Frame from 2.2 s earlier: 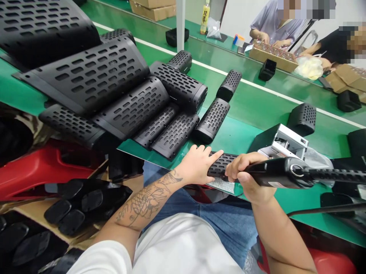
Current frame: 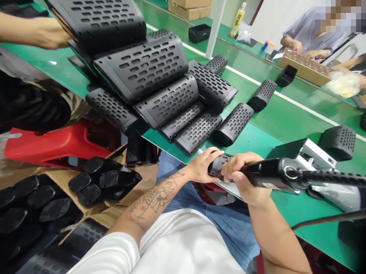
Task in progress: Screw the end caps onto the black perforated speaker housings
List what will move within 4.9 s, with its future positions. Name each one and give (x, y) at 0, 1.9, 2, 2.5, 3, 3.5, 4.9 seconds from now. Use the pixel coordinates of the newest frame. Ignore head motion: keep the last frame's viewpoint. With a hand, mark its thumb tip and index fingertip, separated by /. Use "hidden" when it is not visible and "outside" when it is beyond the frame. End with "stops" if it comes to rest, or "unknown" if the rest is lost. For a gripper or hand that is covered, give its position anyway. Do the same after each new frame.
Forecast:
black electric screwdriver: (266, 174) hidden outside outside outside (355, 219) hidden
black perforated speaker housing: (223, 166) (326, 126) stops
black perforated speaker housing: (262, 95) (279, 91) (292, 88) (276, 161) (238, 171) stops
left hand: (219, 180)/(223, 152) (278, 101)/(257, 94) (287, 100)/(261, 94) (242, 174)/(224, 133) (213, 177)/(213, 149) (212, 176)/(212, 149) (210, 180)/(214, 151)

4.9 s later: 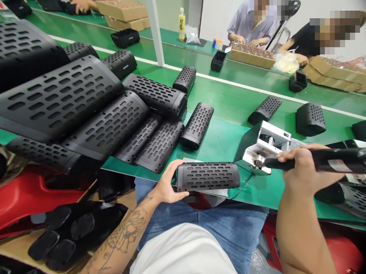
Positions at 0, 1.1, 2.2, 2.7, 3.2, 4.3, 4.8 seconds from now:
black electric screwdriver: hidden (254, 186) (310, 161) (246, 214) (214, 199) (310, 157) (335, 214)
black perforated speaker housing: (208, 176) (208, 173) (209, 173) (210, 173) (209, 172) (222, 190) (206, 171)
left hand: (187, 191)/(182, 162) (192, 190)/(185, 160) (193, 192)/(183, 163) (195, 192)/(186, 163) (195, 192)/(187, 163) (220, 219)/(237, 214) (215, 188)/(214, 157)

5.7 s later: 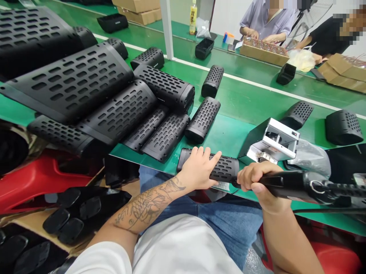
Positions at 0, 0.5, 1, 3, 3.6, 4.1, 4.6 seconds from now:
black electric screwdriver: (283, 185) (333, 156) (330, 168) (321, 166) (313, 194) (304, 224) (272, 215)
left hand: (217, 183)/(218, 152) (217, 177)/(216, 149) (204, 177)/(208, 150) (219, 175)/(222, 163) (246, 190)/(249, 185) (231, 189)/(233, 195) (201, 196)/(204, 179)
right hand: (246, 185)/(252, 183) (308, 145)/(318, 149) (325, 160)/(331, 159) (302, 158)/(307, 161) unknown

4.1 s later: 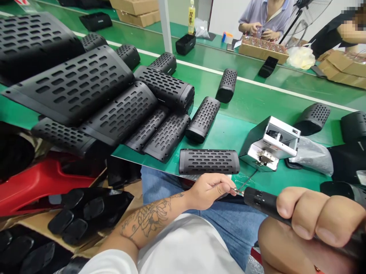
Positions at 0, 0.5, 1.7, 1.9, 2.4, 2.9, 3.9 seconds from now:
black electric screwdriver: (306, 221) (273, 211) (239, 172) (249, 174) (315, 154) (272, 198) (211, 182)
left hand: (233, 187)/(235, 194) (203, 194)/(205, 178) (196, 177)/(191, 154) (196, 177)/(192, 157) (201, 180)/(191, 158) (201, 185)/(194, 156) (202, 186)/(198, 158)
right hand: outside/(364, 241) (279, 223)/(280, 208) (212, 178)/(217, 173) (228, 175)/(233, 170) (297, 140)/(300, 147) (299, 201)/(294, 187) (187, 189)/(191, 184)

